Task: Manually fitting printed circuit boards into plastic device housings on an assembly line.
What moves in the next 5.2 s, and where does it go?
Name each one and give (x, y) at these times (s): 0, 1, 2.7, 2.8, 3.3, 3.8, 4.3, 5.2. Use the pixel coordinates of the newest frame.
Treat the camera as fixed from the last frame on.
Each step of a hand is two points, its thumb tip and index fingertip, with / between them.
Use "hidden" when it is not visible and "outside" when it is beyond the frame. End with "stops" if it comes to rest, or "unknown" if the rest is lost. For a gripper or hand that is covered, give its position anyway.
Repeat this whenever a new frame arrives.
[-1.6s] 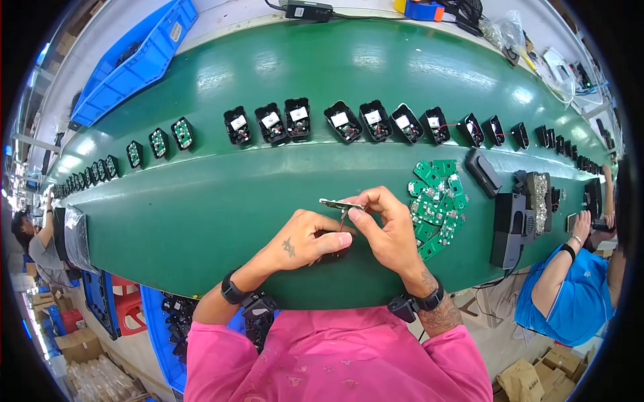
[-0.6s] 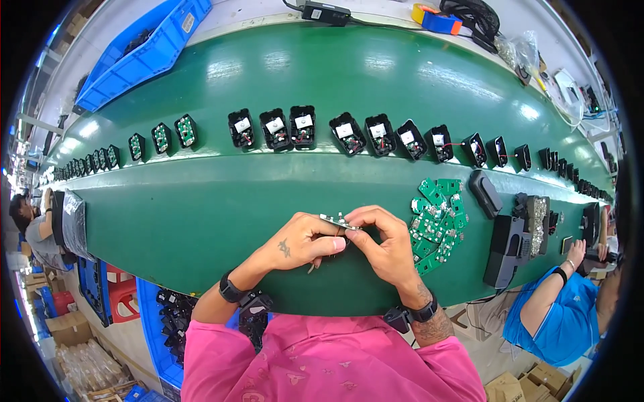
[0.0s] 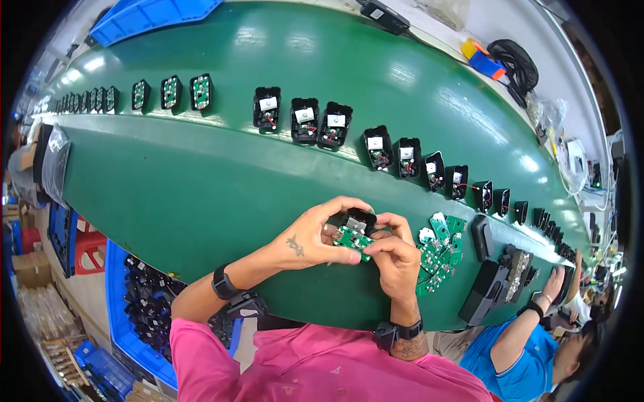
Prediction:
black plastic housing: (356, 225) (364, 171) (353, 190) (353, 191) (354, 201) (365, 195) (369, 202) (375, 201)
green circuit board: (353, 240) (358, 183) (357, 202) (353, 203) (356, 200) (366, 194) (369, 205) (373, 206)
left hand: (357, 259)/(367, 211) (357, 189)/(366, 154) (358, 207)/(370, 166) (360, 209)/(373, 166) (347, 192)/(366, 166) (353, 190)/(362, 167) (359, 193)/(363, 178) (361, 201)/(366, 185)
right hand: (368, 247)/(365, 248) (377, 184)/(378, 181) (375, 196)/(375, 193) (372, 198)/(371, 196) (368, 200)/(367, 214) (368, 200)/(373, 210) (368, 199)/(376, 169) (371, 202)/(374, 178)

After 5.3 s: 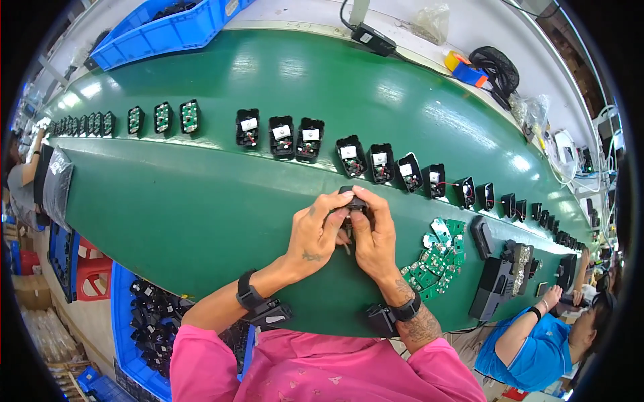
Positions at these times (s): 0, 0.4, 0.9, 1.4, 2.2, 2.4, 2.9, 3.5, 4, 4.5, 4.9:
black plastic housing: (351, 203) (223, 122) stops
green circuit board: (350, 209) (223, 120) (220, 116) stops
black plastic housing: (248, 129) (248, 129) (249, 124) (361, 232) (365, 257) (369, 242) (374, 217) (383, 228) (387, 241) (388, 240) (392, 243)
green circuit board: hidden hidden hidden (450, 226) (386, 223) (379, 227) (377, 233) (379, 241) (379, 245) (383, 248) (384, 249)
left hand: (342, 210)/(347, 195) (219, 117)/(222, 105) (243, 141)/(246, 99) (365, 238)/(356, 214) (370, 234)/(342, 250) (373, 246)/(360, 239) (373, 247)/(362, 196) (378, 249)/(373, 206) (379, 253)/(379, 220) (381, 249)/(382, 221) (383, 252)/(385, 223)
right hand: (354, 214)/(354, 189) (348, 216)/(354, 194) (439, 229)/(448, 214) (446, 229)/(452, 215) (407, 233)/(402, 224) (404, 237)/(398, 230) (399, 241)/(392, 237) (388, 244)/(386, 231) (385, 247)/(384, 239) (393, 250)/(396, 241) (391, 248)/(388, 240)

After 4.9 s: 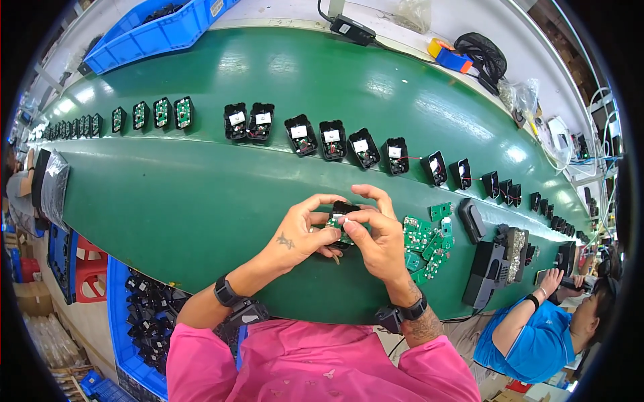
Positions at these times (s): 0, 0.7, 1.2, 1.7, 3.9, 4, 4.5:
black plastic housing: (344, 219) (339, 208) (343, 214) (347, 205) (363, 219) (361, 217) (203, 119)
green circuit board: (340, 227) (342, 219) (345, 224) (348, 219) (359, 219) (357, 219) (202, 116)
left hand: (338, 230)/(342, 201) (334, 228)/(341, 191) (336, 231)/(350, 199) (346, 227)/(345, 185) (352, 218)/(356, 201) (350, 219)/(356, 200) (199, 115)/(201, 103)
right hand: (346, 225)/(343, 217) (352, 229)/(354, 228) (352, 232)/(356, 231) (368, 211)/(367, 212) (364, 217)/(365, 191) (361, 219)/(363, 193) (373, 219)/(377, 201)

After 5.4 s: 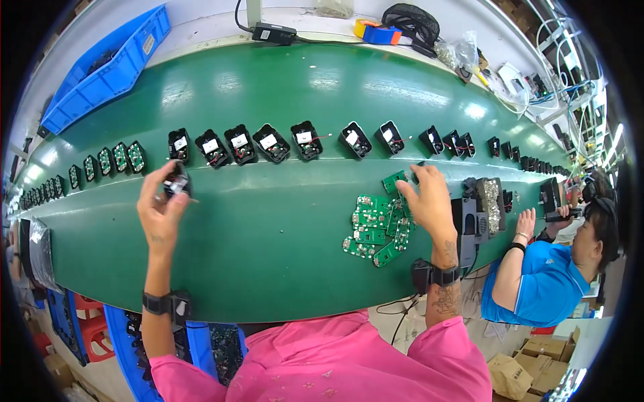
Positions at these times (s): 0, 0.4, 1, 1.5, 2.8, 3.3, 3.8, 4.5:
black plastic housing: (177, 183) (273, 196) (262, 200) (275, 214) (282, 199) (294, 205) (293, 202) (292, 200)
green circuit board: (394, 182) (392, 176) (303, 200) (306, 201) (289, 210) (295, 215) (296, 211) (300, 209)
left hand: (183, 193)/(172, 162) (275, 214)/(283, 203) (270, 208)/(269, 205) (280, 221)/(278, 221) (283, 217)/(276, 177) (289, 222)/(286, 187) stops
right hand: (399, 188)/(410, 170) (383, 185)/(399, 162) (293, 193)/(296, 191) (300, 215)/(301, 189) (302, 222)/(293, 201) (304, 216)/(303, 213) (308, 211)/(311, 210) (308, 219)/(311, 220)

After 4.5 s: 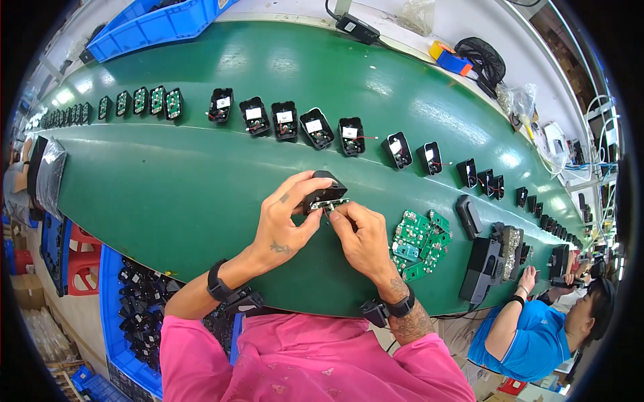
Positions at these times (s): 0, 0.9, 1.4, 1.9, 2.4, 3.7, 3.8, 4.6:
black plastic housing: (325, 191) (327, 192) (341, 197) (342, 206) (344, 210) (358, 220) (359, 221) (370, 216)
green circuit board: (329, 203) (335, 200) (352, 205) (361, 214) (344, 231) (359, 221) (360, 221) (371, 225)
left hand: (317, 210)/(327, 179) (326, 205)/(323, 175) (338, 217)/(337, 172) (339, 218)/(343, 181) (334, 210)/(351, 184) (344, 202)/(343, 189) (344, 202)/(343, 189) (344, 211)/(347, 191)
right hand: (335, 215)/(337, 217) (350, 202)/(353, 202) (364, 197)/(359, 199) (373, 201)/(369, 212) (355, 217)/(358, 234) (357, 207)/(360, 179) (357, 207)/(360, 179) (353, 211)/(356, 186)

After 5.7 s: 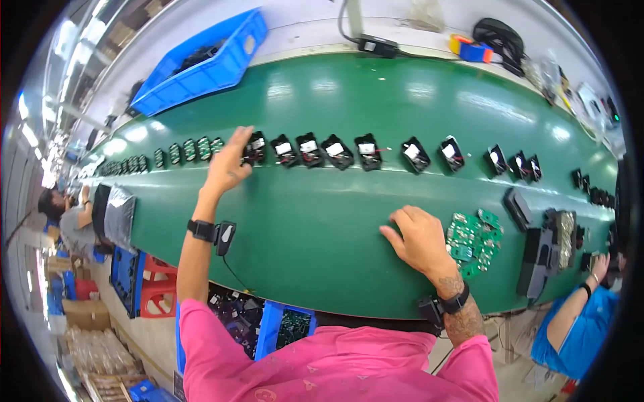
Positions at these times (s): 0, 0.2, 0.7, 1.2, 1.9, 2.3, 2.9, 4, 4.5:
black plastic housing: (256, 148) (255, 146) (254, 155) (380, 214) (387, 234) (390, 230) (400, 220) (406, 224) (402, 215)
green circuit board: hidden hidden hidden (463, 221) (400, 230) stops
left hand: (243, 163)/(248, 128) (250, 164)/(252, 131) (242, 160)/(240, 138) (360, 215)/(379, 212) (388, 240)/(397, 229) (393, 246)/(394, 203) (397, 241)/(394, 203) (403, 236)/(399, 206) (395, 233)/(392, 201)
right hand: (387, 230)/(395, 224) (380, 235)/(386, 232) (459, 227)/(468, 213) (462, 214)/(469, 208) (412, 228)/(406, 218) (403, 234)/(405, 218) (403, 235)/(407, 223) (405, 238)/(404, 230) (406, 237)/(411, 237)

